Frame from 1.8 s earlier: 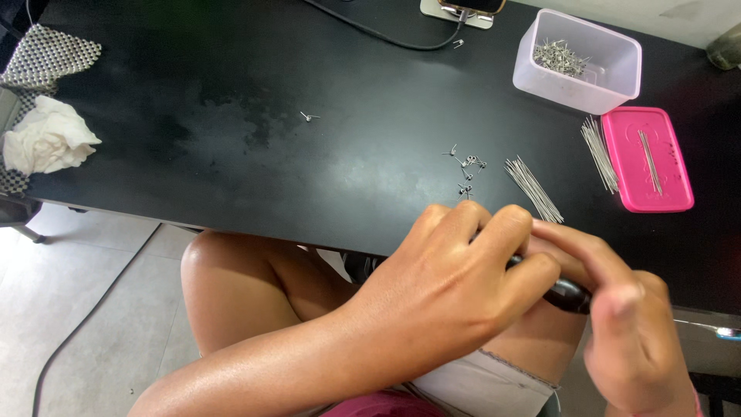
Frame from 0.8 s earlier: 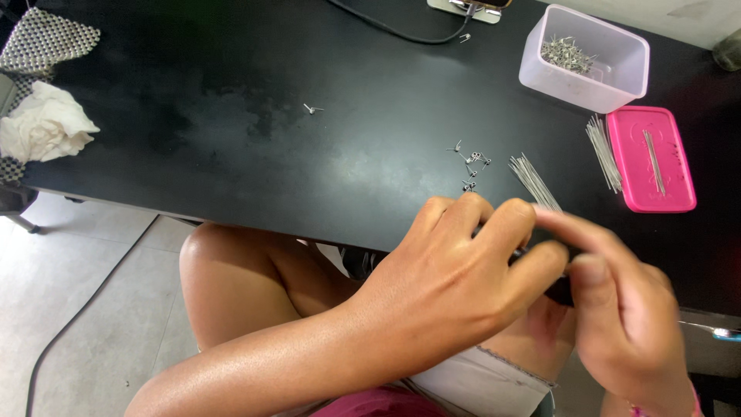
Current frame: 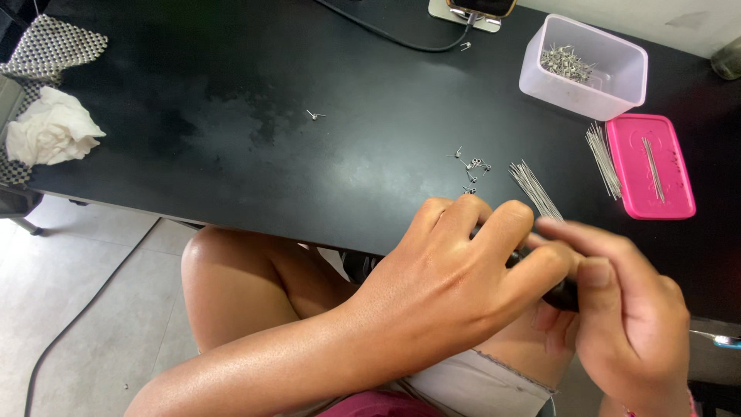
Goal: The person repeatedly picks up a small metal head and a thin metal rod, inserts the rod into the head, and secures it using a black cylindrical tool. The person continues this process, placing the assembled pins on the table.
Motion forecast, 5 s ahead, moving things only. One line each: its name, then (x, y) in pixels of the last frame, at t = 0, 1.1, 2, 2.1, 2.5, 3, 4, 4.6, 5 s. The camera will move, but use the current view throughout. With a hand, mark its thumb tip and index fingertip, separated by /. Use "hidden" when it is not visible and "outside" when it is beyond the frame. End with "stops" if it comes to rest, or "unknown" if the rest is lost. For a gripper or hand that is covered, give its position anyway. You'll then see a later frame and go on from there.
black coiling tool with metal shaft: (498, 249) (461, 212) (536, 190) (518, 210) (559, 315) (532, 290) (538, 265) (529, 260) hidden
black cylindrical tool cap: (563, 294) (579, 220) (599, 283) (602, 293) (618, 346) (614, 319) (608, 278) (572, 283) (579, 284)
thin metal wire rod: hidden hidden (571, 243) (587, 241) (599, 323) (588, 322) (580, 230) (561, 294) (552, 323)
left hand: (523, 233)/(536, 256) (471, 242)/(459, 213) (546, 227)/(539, 223) (532, 228)/(528, 201) (545, 280)/(545, 282) (556, 316)/(559, 283) (559, 283)/(569, 262) (557, 272)/(528, 282) (550, 240)/(553, 252)
right hand: (590, 256)/(551, 224) (573, 225)/(542, 206) (604, 264)/(599, 255) (628, 269)/(618, 260) (647, 341)/(637, 324) (616, 357)/(617, 335) (641, 274)/(622, 263) (585, 246)/(575, 293) (621, 263)/(545, 254)

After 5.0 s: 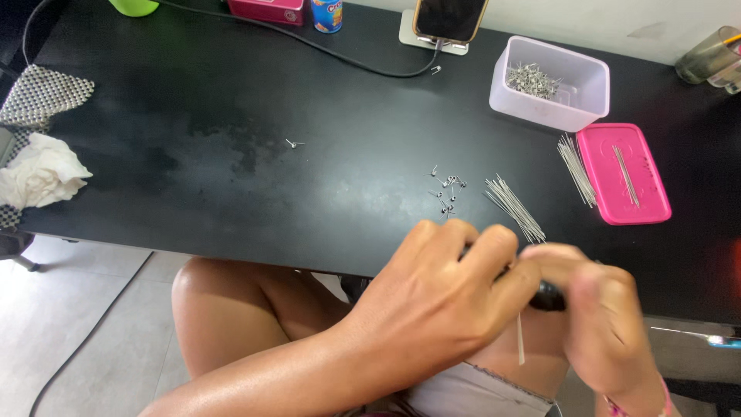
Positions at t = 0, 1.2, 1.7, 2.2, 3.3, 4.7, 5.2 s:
black coiling tool with metal shaft: hidden (475, 270) (476, 272) (478, 274) (478, 275) hidden (467, 255)
black cylindrical tool cap: (548, 297) (537, 303) (537, 303) (545, 312) (539, 312) (559, 312) (605, 248)
left hand: (506, 258)/(511, 269) (501, 264)/(492, 290) (491, 265)/(499, 273) (497, 269)/(491, 295) (491, 262)/(488, 295) (535, 293)/(552, 270) (477, 269)/(476, 239)
right hand: (582, 275)/(517, 269) (540, 295)/(532, 251) (520, 318)/(550, 307) (573, 314)/(536, 257) (556, 305)/(530, 257) (577, 264)/(502, 245) (603, 261)/(621, 242)

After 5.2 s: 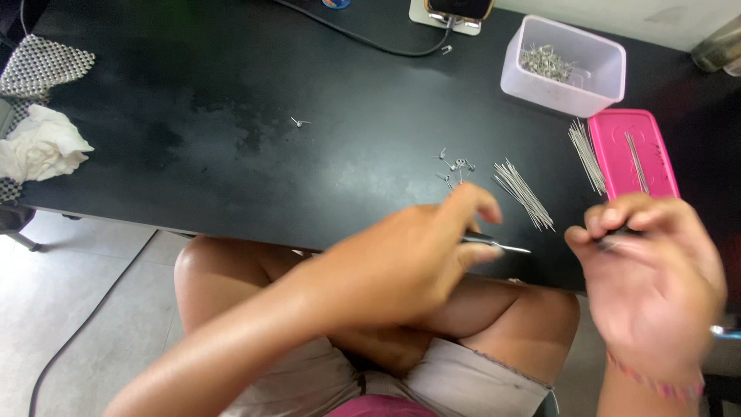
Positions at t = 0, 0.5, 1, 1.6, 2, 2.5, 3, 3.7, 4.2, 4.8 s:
black coiling tool with metal shaft: (477, 240) (448, 173) (507, 185) (536, 303) (507, 281) (505, 243) (503, 263) hidden hidden hidden
black cylindrical tool cap: (619, 235) (556, 219) (605, 274) (594, 258) (587, 249) (580, 238) (573, 278) (550, 282) (548, 264) (558, 287)
thin metal wire rod: hidden hidden (545, 232) (576, 309) (566, 304) (549, 202) (536, 231) (529, 332) (523, 328) (515, 322)
left hand: (487, 254)/(487, 223) (463, 188)/(429, 165) (516, 217)/(517, 221) (518, 269)/(521, 272) (532, 297)/(542, 285) (520, 257)/(549, 234) (523, 280)/(530, 261) (522, 260)/(514, 270) (518, 243)/(514, 253) (534, 251)/(502, 271)
right hand: (616, 249)/(637, 229) (541, 195)/(543, 202) (580, 245)/(572, 245) (630, 340)/(620, 320) (606, 344)/(603, 316) (588, 253)/(588, 220) (591, 278)/(574, 265) (524, 230)/(573, 281) (549, 276)/(567, 267) (585, 236)/(546, 207)

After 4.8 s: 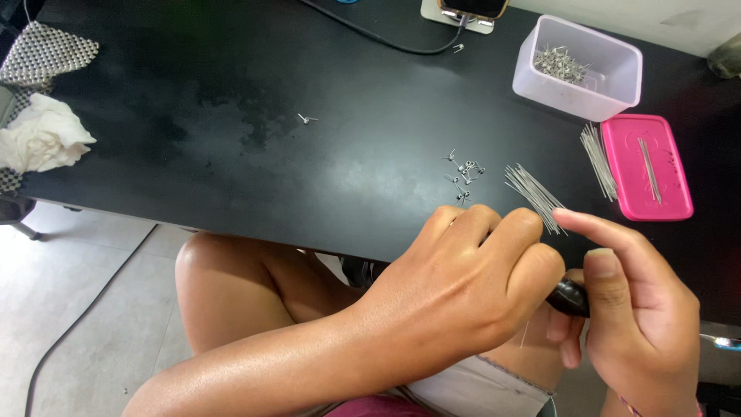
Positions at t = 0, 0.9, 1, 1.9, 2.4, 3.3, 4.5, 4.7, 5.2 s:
black coiling tool with metal shaft: hidden hidden hidden (499, 256) (499, 260) hidden (491, 252) (473, 209) (456, 173)
black cylindrical tool cap: (568, 298) (552, 284) (550, 286) (556, 283) (560, 301) (553, 275) (632, 236) (612, 233) (575, 228)
thin metal wire rod: (524, 334) hidden hidden hidden hidden hidden (510, 255) hidden hidden
left hand: (549, 262)/(515, 282) (519, 256)/(523, 258) (531, 263)/(510, 274) (508, 259)/(507, 268) (527, 244)/(526, 267) (513, 248)/(514, 255) (498, 271)/(508, 227) (476, 236)/(467, 206) (473, 191)/(450, 163)
right hand: (599, 246)/(559, 214) (538, 298)/(574, 285) (569, 285)/(595, 245) (554, 294)/(555, 250) (589, 263)/(555, 231) (556, 286)/(590, 236) (647, 249)/(650, 222) (552, 214)/(549, 193) (556, 193)/(558, 202)

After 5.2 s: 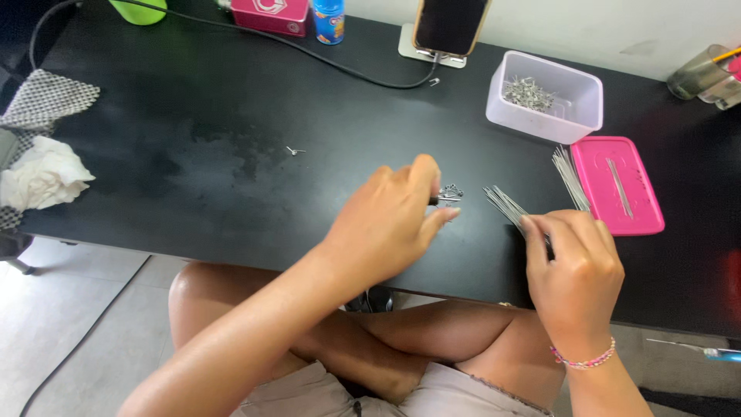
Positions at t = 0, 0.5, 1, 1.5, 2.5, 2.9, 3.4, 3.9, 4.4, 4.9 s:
black coiling tool with metal shaft: (434, 200) (455, 202) (455, 189) (515, 288) (519, 329) (495, 269) (497, 287) (485, 274) (474, 261) (478, 269)
black cylindrical tool cap: (549, 248) (544, 243) (561, 284) (576, 339) (566, 288) (562, 270) (561, 297) (553, 295) (550, 307) (544, 302)
thin metal wire rod: hidden hidden (501, 247) (548, 297) (543, 340) (537, 301) (529, 253) (520, 237) hidden hidden
left hand: (451, 216)/(429, 192) (472, 229)/(469, 200) (490, 229)/(492, 204) (497, 281)/(501, 274) (517, 332)/(550, 335) (497, 280)/(529, 264) (511, 303)/(518, 281) (512, 306)/(525, 290) (514, 263)/(522, 278) (496, 276)/(493, 290)
right hand: (529, 216)/(531, 224) (527, 223)/(529, 226) (519, 255)/(517, 269) (603, 305)/(595, 317) (587, 366)/(579, 360) (570, 286)/(575, 255) (584, 295)/(574, 289) (546, 305)/(565, 277) (574, 276)/(503, 297) (527, 313)/(556, 286)

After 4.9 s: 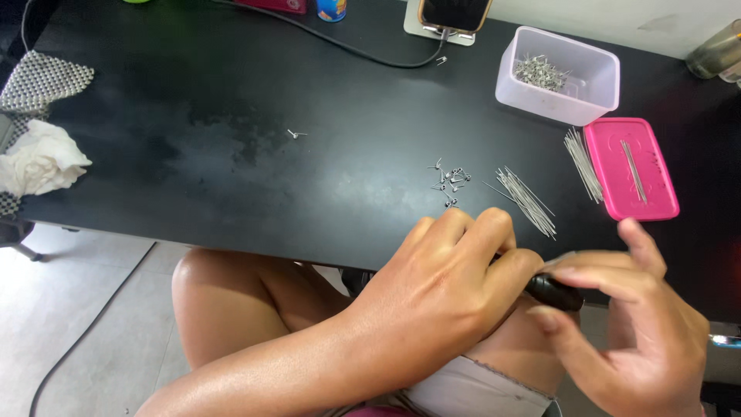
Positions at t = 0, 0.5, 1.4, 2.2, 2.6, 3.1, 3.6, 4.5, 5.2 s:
black coiling tool with metal shaft: (487, 258) (491, 267) hidden (489, 271) (485, 269) (480, 266) (470, 260) (449, 247) (456, 218)
black cylindrical tool cap: (556, 292) (553, 309) (540, 287) (550, 304) (542, 295) (559, 301) (541, 294) (575, 312) (561, 245)
left hand: (506, 265)/(503, 279) (519, 257)/(512, 276) (502, 261)/(488, 284) (506, 262)/(495, 285) (501, 268)/(486, 289) (504, 264)/(494, 286) (484, 257)/(479, 283) (572, 280)/(565, 276) (455, 237)/(447, 216)
right hand: (537, 303)/(568, 275) (574, 260)/(534, 252) (549, 286)/(595, 230) (584, 299)/(528, 240) (568, 279)/(593, 228) (538, 296)/(537, 246) (526, 300)/(541, 285) (597, 252)/(506, 245) (532, 224)/(530, 209)

